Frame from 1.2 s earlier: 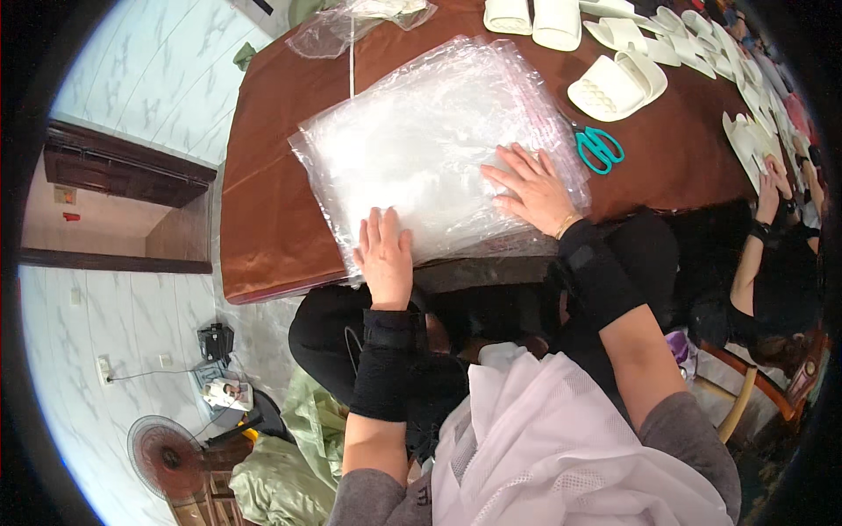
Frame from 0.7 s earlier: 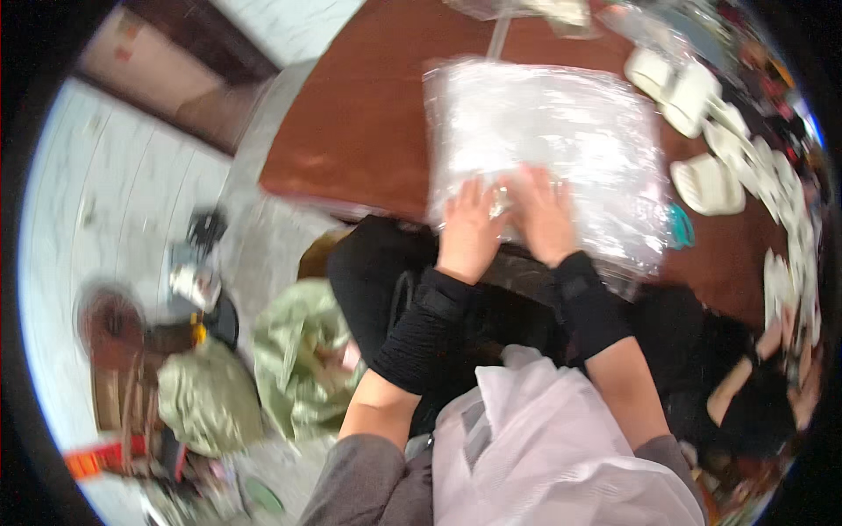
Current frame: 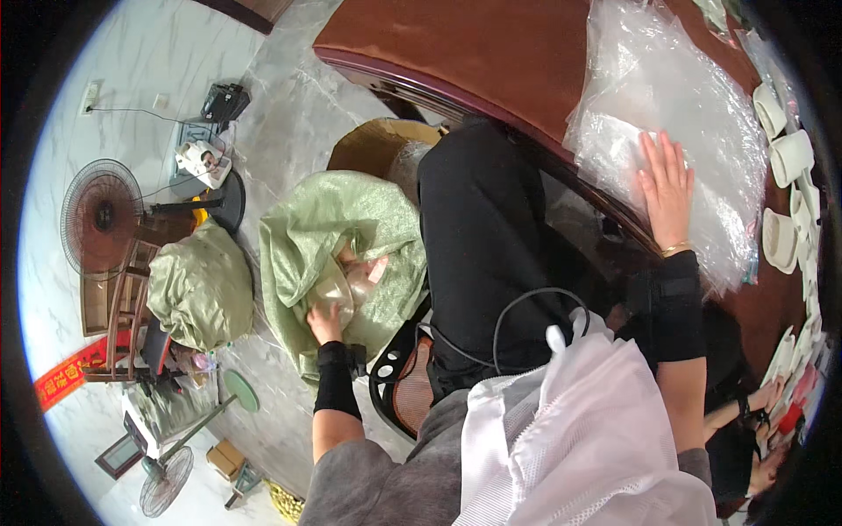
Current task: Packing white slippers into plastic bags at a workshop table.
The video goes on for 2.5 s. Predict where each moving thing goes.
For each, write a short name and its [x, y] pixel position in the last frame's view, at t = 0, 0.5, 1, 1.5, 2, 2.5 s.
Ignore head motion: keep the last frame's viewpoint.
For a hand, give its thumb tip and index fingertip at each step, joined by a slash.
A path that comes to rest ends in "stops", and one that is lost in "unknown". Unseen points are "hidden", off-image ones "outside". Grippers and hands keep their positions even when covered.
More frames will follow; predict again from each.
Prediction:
pair of white slippers in a clear plastic bag: [331, 292] [308, 299] [335, 95] [684, 158] [678, 152] [669, 131]
left hand: [336, 306]/[308, 299] [286, 305]/[286, 304] [137, 313]/[138, 294] [651, 122]/[658, 103] [638, 96]/[632, 92] [613, 91]/[624, 75]
right hand: [639, 169]/[642, 136] [639, 169]/[644, 136] [618, 166]/[630, 129] [624, 162]/[631, 139] [610, 179]/[611, 160] [624, 178]/[632, 151]

